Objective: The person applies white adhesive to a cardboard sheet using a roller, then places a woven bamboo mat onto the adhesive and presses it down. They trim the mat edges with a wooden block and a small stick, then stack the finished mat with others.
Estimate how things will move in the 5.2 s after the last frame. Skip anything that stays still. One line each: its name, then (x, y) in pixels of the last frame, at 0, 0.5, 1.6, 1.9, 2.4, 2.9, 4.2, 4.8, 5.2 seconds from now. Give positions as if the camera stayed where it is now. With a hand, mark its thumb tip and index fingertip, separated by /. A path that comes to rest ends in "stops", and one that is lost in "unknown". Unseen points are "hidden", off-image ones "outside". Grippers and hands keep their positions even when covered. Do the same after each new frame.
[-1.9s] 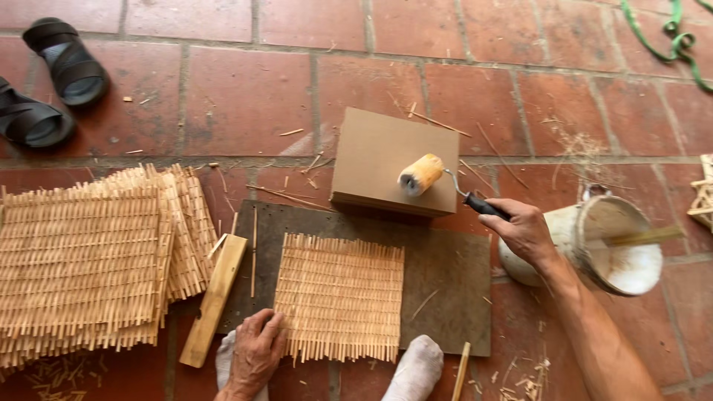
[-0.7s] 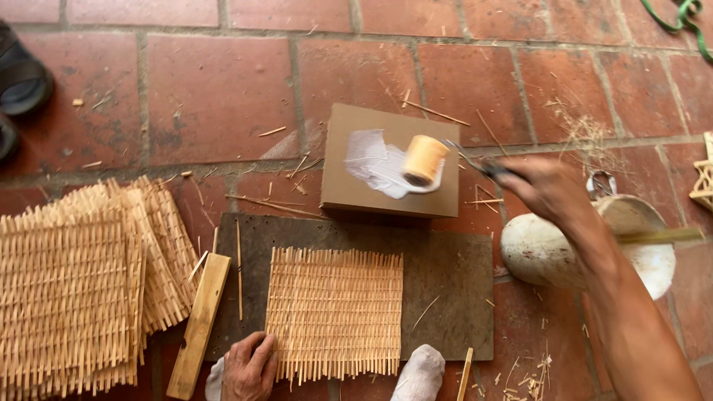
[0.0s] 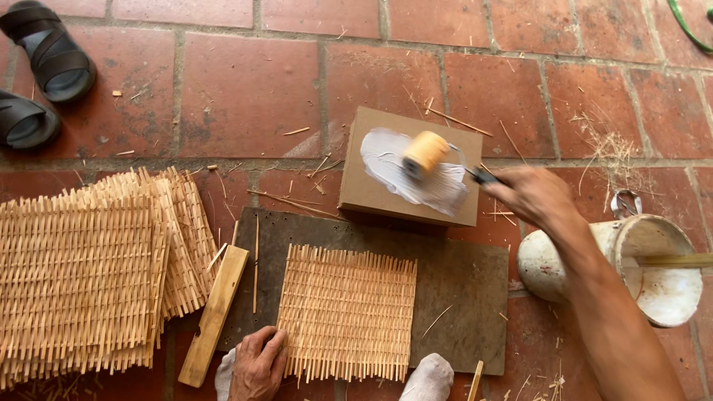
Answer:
small paint roller with black handle: (424, 155) (377, 112) (440, 126) (493, 137) (381, 140) (445, 173) (367, 194) (495, 149) (473, 213)
right hand: (483, 187)/(489, 182) (442, 123)/(443, 112) (505, 123)/(506, 117) (565, 142)/(572, 138) (451, 140)/(449, 135) (511, 177)/(515, 165) (434, 194)/(442, 188) (517, 217)/(515, 213) (482, 287)/(485, 277)

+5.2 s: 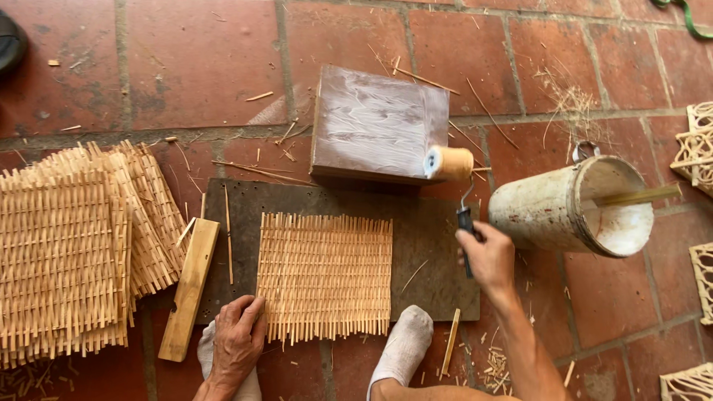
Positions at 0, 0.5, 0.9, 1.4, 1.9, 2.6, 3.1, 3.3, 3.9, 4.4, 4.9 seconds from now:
small paint roller with black handle: (450, 164) (457, 54) (336, 70) (328, 71) (453, 146) (424, 159) (360, 116) (351, 110) (351, 84) (459, 100) (303, 39)
right hand: (462, 233)/(464, 224) (461, 117)/(460, 123) (347, 143)/(353, 139) (341, 137)/(344, 137) (521, 165)/(523, 156) (486, 160)/(485, 145) (424, 113)/(424, 108) (417, 104)/(417, 98) (410, 79)/(413, 74) (520, 98)/(529, 96) (371, 38)/(377, 39)

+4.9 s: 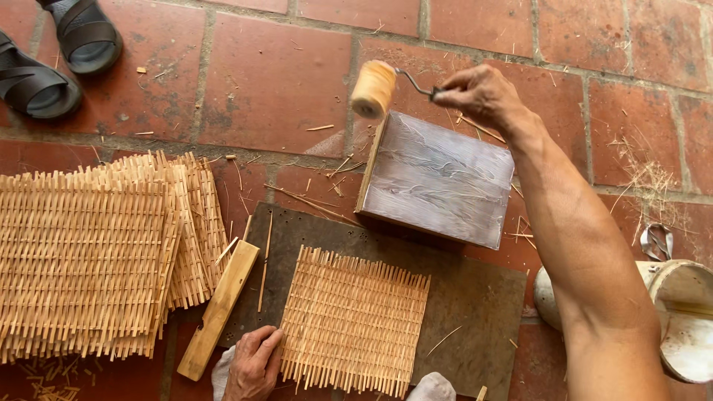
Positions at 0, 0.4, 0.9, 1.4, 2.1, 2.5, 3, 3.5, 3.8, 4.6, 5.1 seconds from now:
small paint roller with black handle: (373, 89) (446, 128) (553, 169) (355, 100) (487, 204) (353, 198) (615, 271) (680, 367) outside (674, 393) (674, 393)
woven bamboo mat: (355, 321) (355, 321) (355, 321) (355, 321) (355, 321) (355, 321) (355, 321) (355, 321) (355, 321) (362, 327) (416, 253)
left hand: (278, 348)/(278, 330) (278, 351)/(279, 335) (278, 352)/(279, 334) (278, 350)/(279, 333) (278, 355)/(277, 337) (279, 356)/(279, 338) (280, 364)/(278, 347) (272, 360)/(270, 338) (272, 351)/(268, 329) (284, 319)/(289, 306) (325, 249)/(328, 226)
right hand: (444, 100)/(449, 99) (517, 142)/(520, 136) (629, 189)/(637, 184) (428, 104)/(432, 103) (560, 223)/(565, 210) (430, 201)/(429, 190) (705, 348)/outside outside outside (438, 370)/(436, 359) (514, 287)/(517, 272)

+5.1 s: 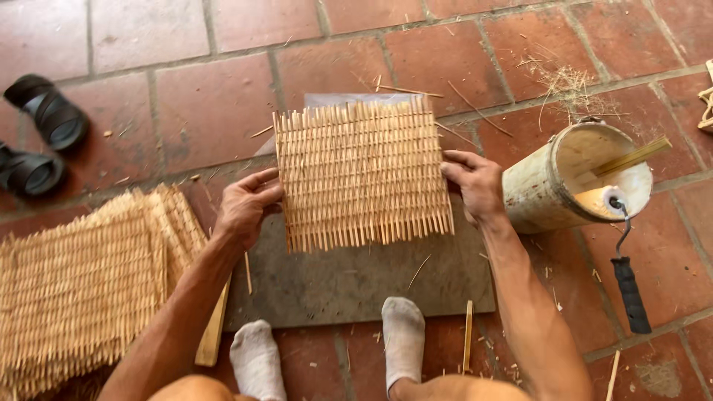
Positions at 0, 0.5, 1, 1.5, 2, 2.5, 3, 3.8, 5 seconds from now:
woven bamboo mat: (363, 173) (358, 141) (361, 142) (366, 137) (375, 182) (371, 199) (377, 197) (379, 203) (3, 95)
left hand: (281, 184)/(282, 171) (301, 133)/(302, 125) (301, 139)/(297, 129) (307, 139)/(301, 128) (308, 187)/(308, 181) (306, 208)/(305, 197) (310, 203)/(309, 193) (313, 209)/(308, 199) outside
right hand: (443, 165)/(443, 153) (420, 139)/(421, 132) (423, 138)/(423, 134) (429, 134)/(429, 132) (435, 183)/(436, 178) (434, 204)/(437, 198) (436, 203)/(440, 199) (431, 211)/(441, 203) (120, 30)/(117, 29)

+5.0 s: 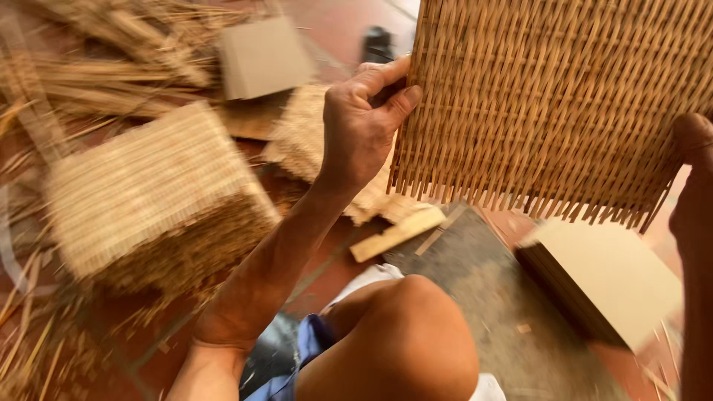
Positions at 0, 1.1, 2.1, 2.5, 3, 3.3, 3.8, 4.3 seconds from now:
woven bamboo mat: (551, 100) (155, 151) (154, 149) (151, 148) (157, 149) (156, 152) (158, 153) (151, 152)
left hand: (416, 88)/(412, 54) (101, 192)/(88, 179) (108, 183)/(89, 175) (86, 182)/(84, 157) (186, 157)/(144, 143) (186, 165)/(148, 146) (153, 153)/(127, 136) (157, 154)/(138, 131)
right hand: (651, 129)/(643, 123) (223, 116)/(222, 115) (228, 118)/(234, 122) (221, 122)/(216, 99) (211, 134)/(187, 129) (189, 129)/(160, 117) (160, 147)/(155, 127) (159, 148)/(157, 117)

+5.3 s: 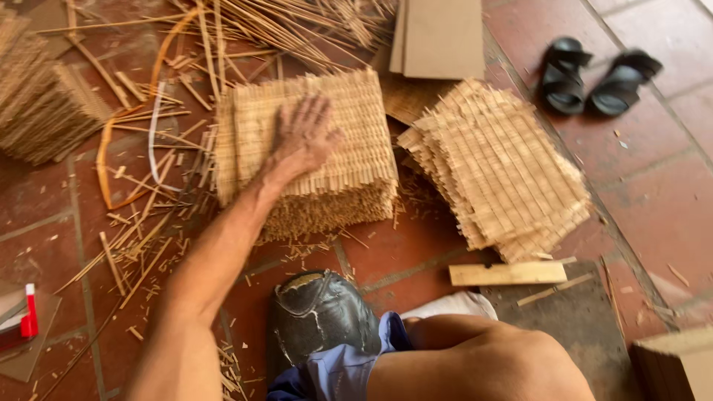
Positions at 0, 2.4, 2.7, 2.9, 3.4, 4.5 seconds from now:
woven bamboo mat: (507, 169) (500, 181) (536, 190) (612, 254) (541, 395) outside
left hand: (344, 130)/(329, 97) (495, 140)/(490, 132) (545, 164)/(547, 152) (621, 232)/(621, 226) (542, 351)/(540, 348) (529, 358)/(528, 340)

